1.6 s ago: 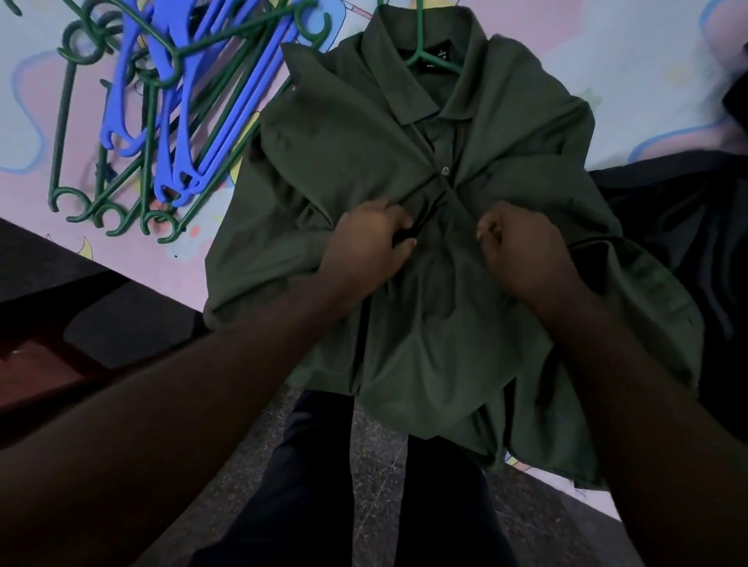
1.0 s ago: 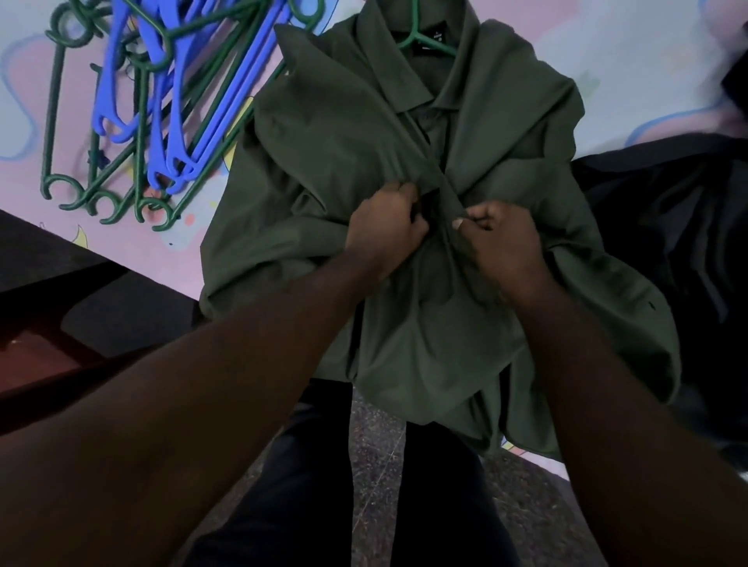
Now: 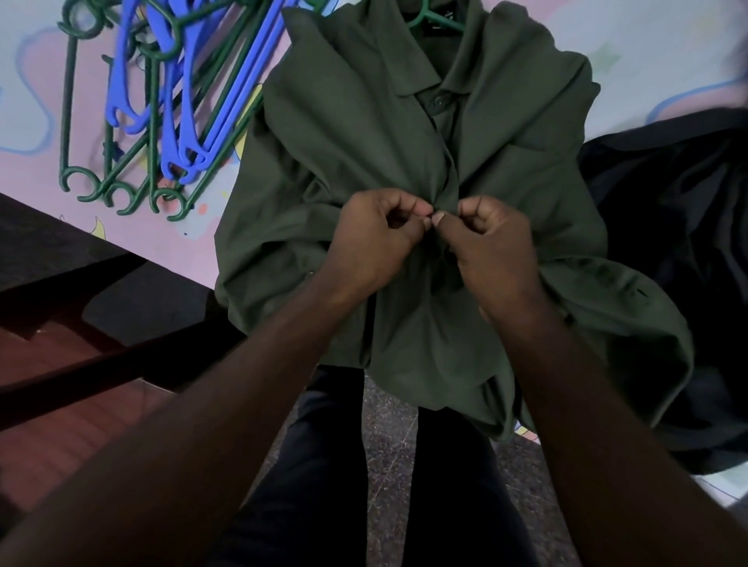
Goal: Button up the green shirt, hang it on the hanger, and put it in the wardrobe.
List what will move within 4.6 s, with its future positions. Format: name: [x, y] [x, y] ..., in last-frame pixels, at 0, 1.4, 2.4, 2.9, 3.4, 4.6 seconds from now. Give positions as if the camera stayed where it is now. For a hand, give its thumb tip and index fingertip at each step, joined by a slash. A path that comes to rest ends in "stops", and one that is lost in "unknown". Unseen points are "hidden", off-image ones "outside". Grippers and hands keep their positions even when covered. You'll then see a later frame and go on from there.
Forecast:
green button-up shirt: [432, 216] [430, 209] [434, 209] [429, 216] [431, 211] [377, 369]
left hand: [425, 219]/[429, 216] [425, 183]/[425, 190] [351, 191]/[350, 190] [387, 252]/[375, 257] [363, 206]/[354, 197] [399, 296]/[381, 338]
right hand: [436, 214]/[437, 224] [442, 178]/[446, 184] [517, 202]/[520, 210] [498, 206]/[499, 223] [497, 215]/[503, 236] [445, 283]/[484, 322]

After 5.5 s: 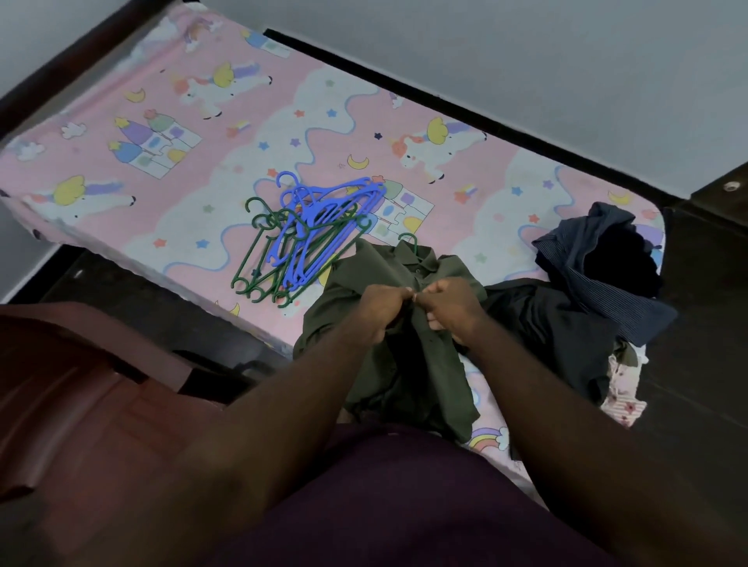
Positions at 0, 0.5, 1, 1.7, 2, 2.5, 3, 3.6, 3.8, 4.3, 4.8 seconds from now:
left hand: [416, 293]/[413, 302] [434, 285]/[432, 293] [432, 294]/[431, 295] [430, 315]/[433, 316] [388, 296]/[391, 298] [406, 282]/[414, 276] [416, 318]/[419, 326] [420, 317]/[418, 308] [420, 319]/[415, 309] [417, 328]/[415, 319] [411, 334]/[417, 328]
right hand: [413, 294]/[423, 301] [437, 290]/[434, 297] [441, 288]/[440, 293] [442, 288]/[450, 303] [469, 310]/[467, 310] [460, 311]/[470, 322] [423, 328]/[428, 331] [426, 317]/[428, 321] [426, 320]/[430, 322] [425, 328]/[427, 330] [426, 337]/[426, 339]

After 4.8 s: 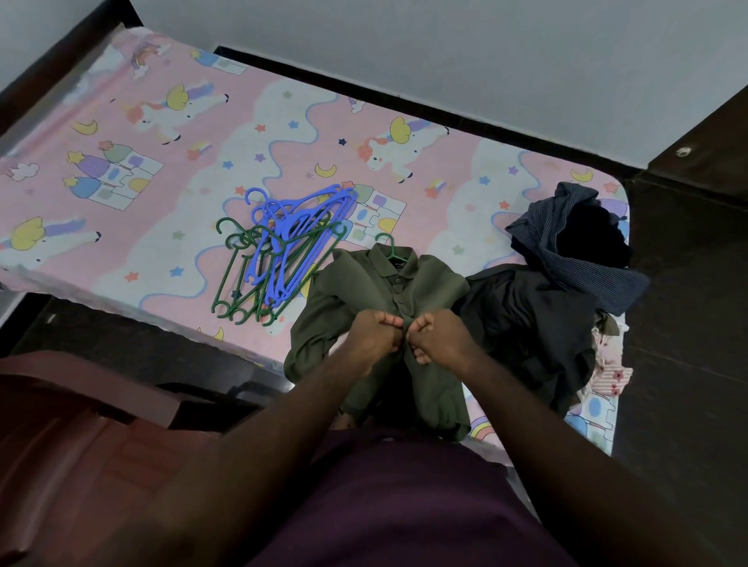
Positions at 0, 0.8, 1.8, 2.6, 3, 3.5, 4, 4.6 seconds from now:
green button-up shirt: [390, 327] [388, 326] [387, 326] [386, 335] [403, 336] [418, 359] [431, 362] [432, 364]
left hand: [398, 335]/[402, 329] [406, 322]/[401, 311] [384, 312]/[385, 312] [374, 334]/[365, 330] [373, 303]/[371, 309] [406, 386]/[407, 382] [427, 391]/[426, 384] [425, 394]/[428, 396]
right hand: [413, 336]/[413, 339] [413, 320]/[410, 320] [441, 302]/[446, 305] [463, 303]/[470, 310] [466, 308]/[478, 320] [430, 372]/[434, 380] [437, 394]/[444, 398] [443, 395]/[440, 407]

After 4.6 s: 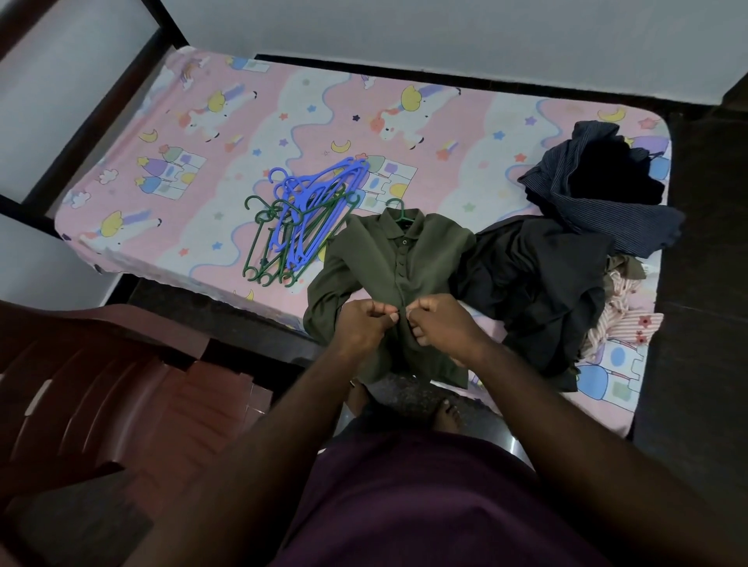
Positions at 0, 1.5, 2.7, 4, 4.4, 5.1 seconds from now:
green button-up shirt: [397, 286] [395, 286] [401, 290] [401, 301] [404, 300] [407, 297]
left hand: [395, 316]/[394, 315] [393, 279]/[397, 283] [389, 315]/[384, 304] [412, 329]/[416, 329] [411, 331]/[414, 327] [419, 319]/[421, 319]
right hand: [408, 314]/[404, 324] [426, 278]/[423, 281] [476, 264]/[474, 266] [422, 328]/[426, 332] [427, 326]/[423, 335] [431, 324]/[434, 328]

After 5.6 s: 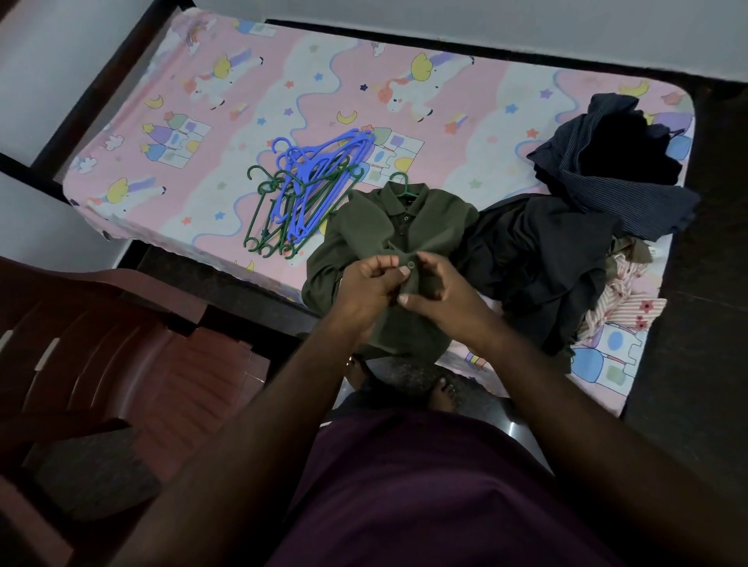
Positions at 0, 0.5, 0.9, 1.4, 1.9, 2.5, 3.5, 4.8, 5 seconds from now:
green button-up shirt: [395, 263] [389, 255] [378, 253] [366, 250] [391, 248] [393, 251] [257, 123] outside outside
green plastic hanger: [406, 192] [406, 192] [406, 192] [406, 192] [406, 192] [402, 181] outside outside outside
left hand: [406, 275]/[405, 270] [388, 278]/[397, 268] [345, 270]/[346, 269] [344, 241]/[346, 244] [356, 207]/[356, 210] [359, 213]/[360, 212] outside outside outside
right hand: [397, 295]/[405, 265] [402, 287]/[403, 292] [395, 263]/[395, 267] [397, 234]/[405, 245] [408, 197]/[413, 193] [414, 186]/[416, 184] outside outside outside

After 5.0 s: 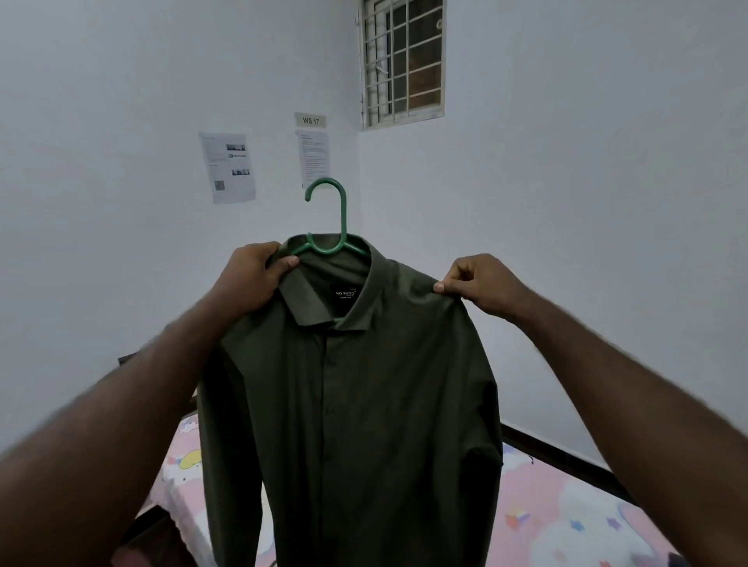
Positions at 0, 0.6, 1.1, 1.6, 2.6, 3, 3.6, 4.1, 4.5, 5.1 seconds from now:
green button-up shirt: [351, 415] [344, 406] [370, 381] [358, 364] [343, 361] [361, 383] outside outside [387, 457] [315, 448]
green plastic hanger: [333, 250] [326, 246] [363, 232] [359, 215] [339, 210] [356, 223] outside [408, 559] [378, 314] [301, 161]
left hand: [292, 257]/[276, 272] [289, 254]/[270, 274] [247, 311]/[236, 308] [237, 261]/[231, 262] [257, 254]/[252, 263] [269, 260]/[268, 259] outside outside [281, 354]/[280, 351] [112, 224]/[118, 218]
right hand: [435, 287]/[448, 293] [447, 297]/[460, 290] [429, 250]/[415, 247] [427, 238]/[406, 231] [427, 235]/[423, 241] [438, 254]/[434, 249] outside outside [456, 340]/[447, 339] [441, 225]/[424, 230]

